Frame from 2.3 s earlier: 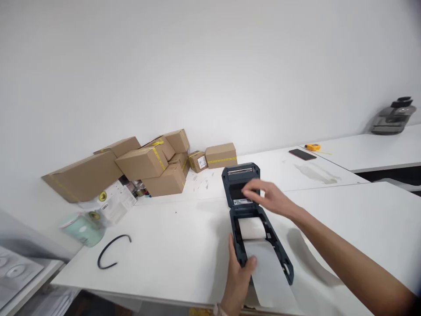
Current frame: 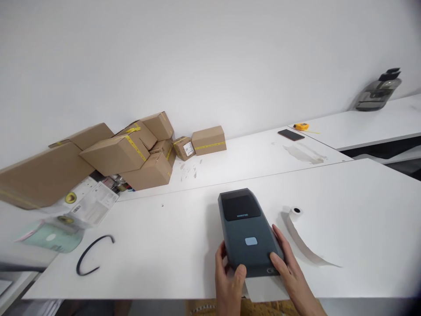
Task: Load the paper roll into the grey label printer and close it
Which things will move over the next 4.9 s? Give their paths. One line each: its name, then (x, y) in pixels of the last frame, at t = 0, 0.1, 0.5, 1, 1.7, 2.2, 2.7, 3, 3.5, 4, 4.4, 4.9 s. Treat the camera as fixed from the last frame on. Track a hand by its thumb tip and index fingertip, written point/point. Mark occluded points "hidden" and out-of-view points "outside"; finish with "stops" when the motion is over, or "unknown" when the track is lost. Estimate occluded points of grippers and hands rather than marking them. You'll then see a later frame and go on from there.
grey label printer: (248, 233) (248, 236) (248, 236) (247, 233) (247, 233) (249, 236) (251, 235) (246, 229) (244, 226) stops
large white paper roll: (242, 221) (242, 221) (242, 221) (242, 221) (242, 221) (242, 221) (242, 221) (242, 221) (240, 222) (242, 222) (244, 223) (275, 199)
left hand: (239, 263)/(227, 247) (244, 281)/(242, 288) (262, 283)/(271, 295) unknown
right hand: (274, 250)/(274, 228) (276, 258)/(273, 231) (276, 264)/(259, 242) (264, 265)/(252, 246) (261, 262)/(252, 245) (280, 252)/(273, 227) (266, 217)/(260, 189) (241, 157)/(237, 147) (240, 224)/(230, 211) (241, 236)/(229, 216) (252, 240)/(231, 216) (275, 201)/(266, 183)

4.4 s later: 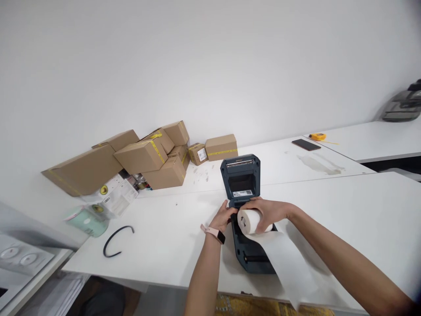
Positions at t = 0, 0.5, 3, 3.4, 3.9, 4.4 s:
large white paper roll: (253, 220) (284, 201) (279, 205) stops
small white paper roll: (307, 220) (307, 220) (254, 221) (252, 229) stops
left hand: (239, 210)/(231, 199) (239, 210)/(232, 198) (246, 236)/(244, 217) (265, 268)/(275, 271) (261, 282)/(275, 284) (259, 282)/(269, 288)
right hand: (260, 236)/(241, 215) (284, 204)/(276, 187) (254, 225)/(253, 226) (253, 231)/(248, 228) (243, 198)/(239, 198) (250, 156)/(241, 158)

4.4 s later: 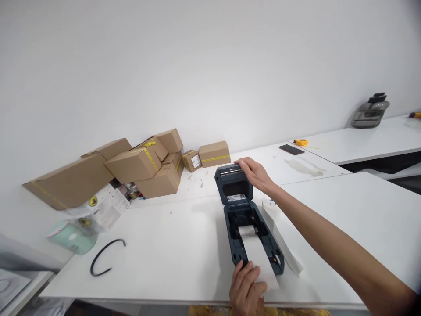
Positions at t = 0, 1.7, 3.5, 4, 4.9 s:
grey label printer: (249, 228) (253, 242) (251, 235) (250, 231) (248, 229)
left hand: (255, 284)/(265, 289) (246, 253)/(225, 240) unknown
right hand: (241, 161)/(233, 163) (271, 253)/(277, 232) (270, 252)/(264, 232) (261, 195)/(254, 182) (241, 215)/(242, 220)

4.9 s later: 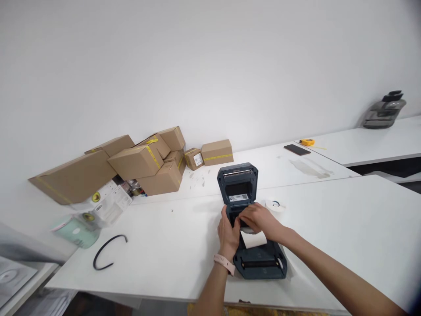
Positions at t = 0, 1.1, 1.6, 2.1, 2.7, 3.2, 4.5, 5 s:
large white paper roll: (275, 209) (275, 209) (275, 209) (283, 203) (248, 225) (248, 226) (248, 226) hidden
small white paper roll: (249, 229) (293, 228) (285, 230) stops
left hand: (237, 218)/(227, 206) (233, 218)/(225, 204) (233, 218)/(226, 205) (232, 218)/(226, 206) (230, 218)/(224, 207) (232, 218)/(235, 212) (262, 283)/(273, 299) unknown
right hand: (244, 217)/(244, 222) (296, 232)/(289, 226) (293, 214)/(287, 201) (282, 207)/(274, 199) (255, 239)/(241, 222) (248, 239)/(234, 217) (246, 165)/(237, 168) (276, 258)/(261, 243)

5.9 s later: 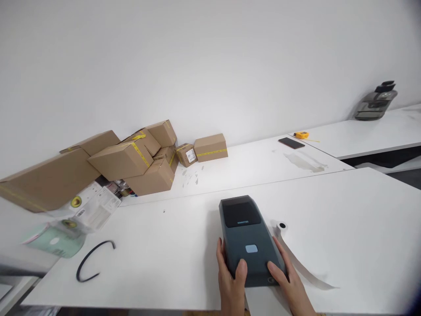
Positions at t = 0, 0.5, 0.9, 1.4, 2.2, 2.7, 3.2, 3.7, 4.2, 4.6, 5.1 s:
grey label printer: (249, 241) (249, 243) (247, 239) (248, 243) (248, 241) (250, 242) (248, 240) (249, 236) (246, 233) stops
left hand: (238, 255)/(219, 240) (239, 258)/(221, 239) (243, 279)/(227, 250) (255, 305)/(230, 257) (237, 307)/(231, 255) (236, 282)/(223, 247) unknown
right hand: (270, 256)/(272, 237) (270, 257)/(274, 237) (274, 266)/(273, 240) (255, 280)/(251, 254) (262, 270)/(251, 254) (263, 271)/(256, 251) (282, 260)/(274, 236) (253, 175)/(242, 167) (253, 167)/(251, 157) (239, 231)/(229, 214) (252, 244)/(229, 219)

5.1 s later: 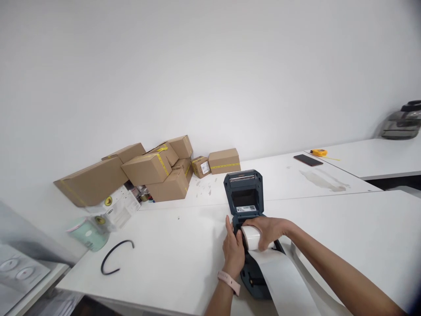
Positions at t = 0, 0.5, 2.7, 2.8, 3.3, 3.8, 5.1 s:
large white paper roll: (256, 237) (288, 209) (277, 219) stops
small white paper roll: (297, 246) (297, 246) hidden (261, 242) (257, 246) (256, 246) hidden
left hand: (237, 230)/(227, 217) (238, 229)/(229, 217) (244, 232)/(245, 224) (245, 232)/(245, 224) (260, 276)/(265, 259) (271, 304)/(277, 307) (251, 290)/(237, 267)
right hand: (265, 254)/(242, 229) (292, 219)/(273, 194) unknown

